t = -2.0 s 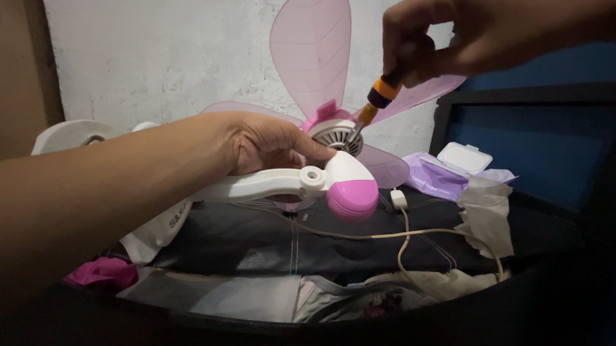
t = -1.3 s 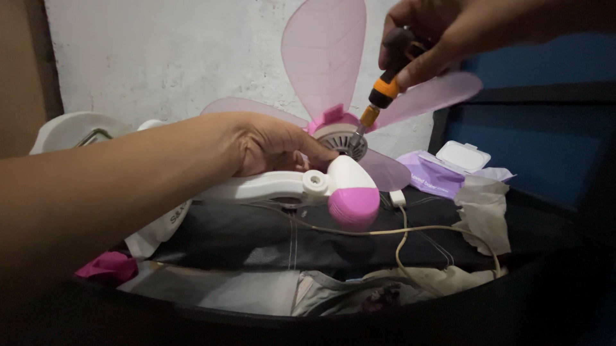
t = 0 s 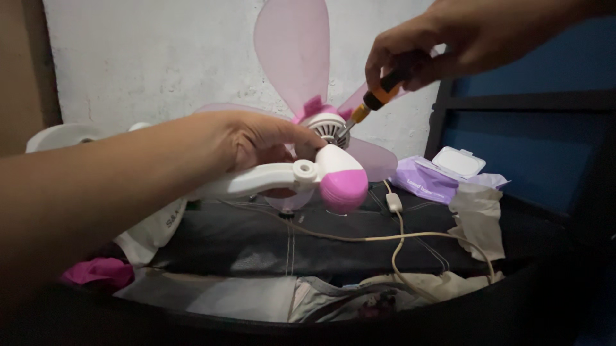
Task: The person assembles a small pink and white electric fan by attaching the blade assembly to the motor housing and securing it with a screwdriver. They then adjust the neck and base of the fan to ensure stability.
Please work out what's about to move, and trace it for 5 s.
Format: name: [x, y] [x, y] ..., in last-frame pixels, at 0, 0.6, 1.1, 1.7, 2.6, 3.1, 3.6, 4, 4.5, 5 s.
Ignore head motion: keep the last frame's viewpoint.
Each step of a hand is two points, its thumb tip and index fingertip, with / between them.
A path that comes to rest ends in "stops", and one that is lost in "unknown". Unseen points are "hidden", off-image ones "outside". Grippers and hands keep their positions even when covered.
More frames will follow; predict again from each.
pink and white clip fan: [323, 136] [341, 159] [352, 174] [352, 175] [363, 174] [360, 174] [360, 172] [361, 173] [376, 171] [373, 170]
orange and black T-handle screwdriver: [383, 93] [390, 116] [428, 172] [433, 184] [427, 184] [427, 170] [424, 170] [430, 178] [432, 173] [435, 174]
left hand: [335, 161]/[334, 164] [342, 172]/[341, 174] [353, 203]/[339, 206] [350, 231]/[304, 193] [348, 205]/[341, 189] [356, 189]/[336, 188] [355, 188]/[336, 189] [354, 187]/[334, 192] [376, 198]/[365, 165] [388, 186]/[393, 184]
right hand: [418, 86]/[379, 90] [405, 113]/[389, 105] [439, 176]/[432, 164] [442, 196]/[425, 174] [436, 203]/[423, 177] [436, 173]/[424, 161] [442, 150]/[431, 164] [450, 163]/[432, 181] [448, 160]/[437, 180] [442, 172]/[444, 178]

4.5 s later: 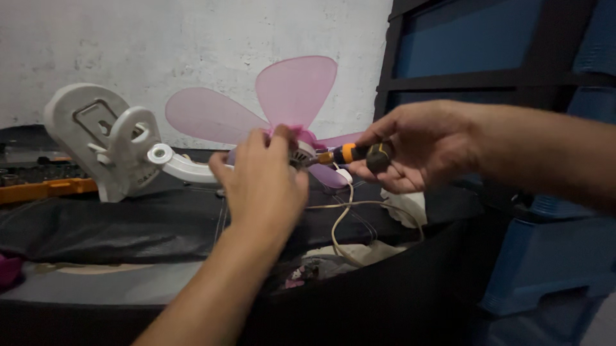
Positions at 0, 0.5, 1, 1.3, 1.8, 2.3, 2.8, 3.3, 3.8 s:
pink and white clip fan: [300, 153] [297, 151] [293, 153] [288, 153] [287, 154] [290, 154] [292, 152] [289, 149] [287, 154]
orange and black T-handle screwdriver: [351, 153] [353, 153] [344, 146] [342, 146] [345, 149] [338, 144] [335, 141] [340, 149] [337, 145]
left hand: [302, 179]/[290, 147] [312, 167]/[316, 165] [298, 172]/[284, 150] [291, 186]/[277, 178] [293, 187]/[277, 176] [294, 188]/[275, 164] [312, 169]/[310, 154] [311, 170]/[308, 161] [285, 168]/[269, 175]
right hand: [364, 140]/[356, 159] [356, 152]/[362, 158] [365, 160]/[363, 148] [348, 151]/[350, 143] [358, 156]/[352, 130] [357, 104]/[356, 119] [349, 103]/[346, 148] [350, 167]/[343, 144] [349, 151]/[344, 133]

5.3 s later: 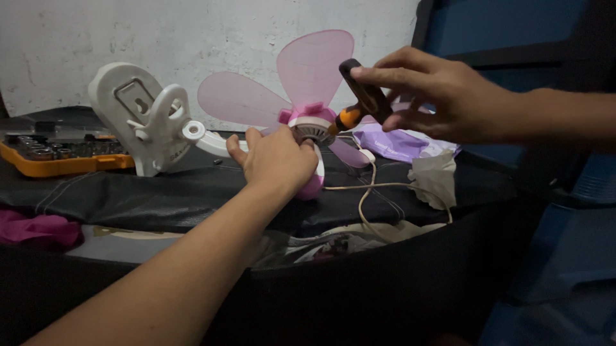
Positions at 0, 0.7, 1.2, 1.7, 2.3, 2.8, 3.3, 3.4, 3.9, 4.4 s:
orange and black T-handle screwdriver: [352, 115] [354, 109] [372, 136] [374, 138] [373, 139] [371, 134] [369, 136] [368, 135] [371, 135] [362, 129]
left hand: [309, 145]/[295, 150] [305, 145]/[294, 147] [307, 144]/[295, 142] [314, 150]/[299, 138] [314, 153]/[300, 139] [331, 143]/[338, 141] [350, 149]/[347, 137] [348, 149]/[345, 136] [308, 148]/[293, 142] [311, 148]/[292, 148]
right hand: [390, 129]/[354, 78] [349, 81]/[376, 97] [394, 106]/[399, 145] [381, 139]/[375, 128] [378, 125]/[376, 144] [378, 126]/[384, 137] [374, 123]/[376, 139] [372, 124]/[375, 138] [387, 150]/[381, 129] [362, 135]/[364, 127]

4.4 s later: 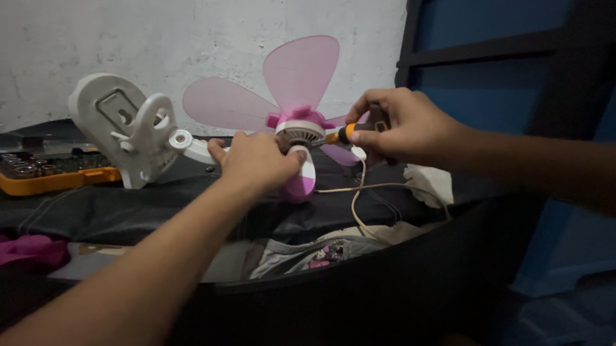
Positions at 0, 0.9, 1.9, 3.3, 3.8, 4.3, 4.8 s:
orange and black T-handle screwdriver: [353, 133] [357, 135] [350, 137] [353, 131] [352, 153] [353, 137] [353, 146]
left hand: [303, 154]/[284, 155] [339, 148]/[345, 131] [295, 154]/[280, 160] [297, 152]/[278, 151] [298, 168]/[280, 159] [297, 165]/[284, 162] [296, 167]/[284, 162]
right hand: [353, 139]/[356, 130] [356, 136]/[364, 129] [351, 124]/[348, 138] [359, 143]/[344, 124] [359, 143]/[355, 150] [363, 154]/[346, 132] [352, 130]/[353, 145]

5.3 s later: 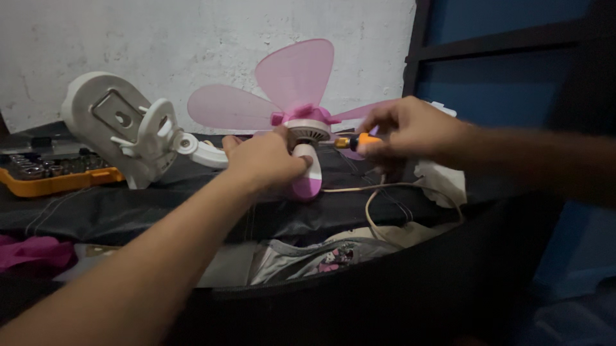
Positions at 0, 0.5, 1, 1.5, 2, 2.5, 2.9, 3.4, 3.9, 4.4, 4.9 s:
orange and black T-handle screwdriver: [363, 142] [360, 146] [359, 147] [380, 133] [365, 137] [365, 137] [364, 137] [356, 148] [353, 144] [367, 131] [357, 134]
left hand: [304, 160]/[290, 148] [305, 160]/[310, 148] [304, 161]/[306, 146] [305, 163]/[303, 142] [306, 161]/[296, 141] [306, 162]/[296, 141] [307, 163]/[297, 142] [302, 165]/[304, 144] [304, 164]/[305, 146] [301, 163]/[295, 134] [304, 163]/[293, 135]
right hand: [362, 150]/[363, 142] [355, 136]/[357, 152] [358, 152]/[357, 150] [379, 147]/[377, 127] [370, 153]/[350, 130] [366, 153]/[351, 132] [364, 149]/[346, 133] [354, 132]/[356, 146] [344, 141]/[346, 151] [368, 143]/[360, 120] [360, 148]/[344, 133]

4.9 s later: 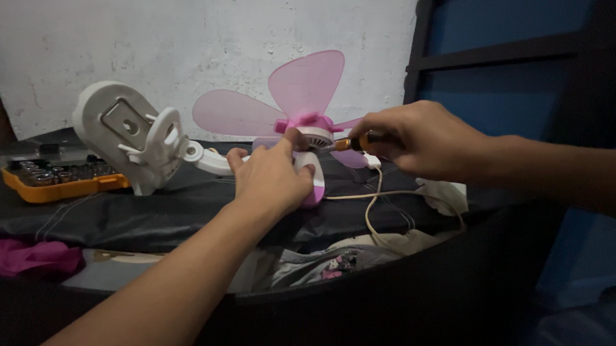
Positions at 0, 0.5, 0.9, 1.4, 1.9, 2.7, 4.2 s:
left hand: [310, 170]/[300, 143] [309, 170]/[298, 142] [309, 170]/[300, 145] [309, 170]/[300, 145] [309, 172]/[300, 153] [310, 171]/[288, 132] [311, 172]/[292, 149]

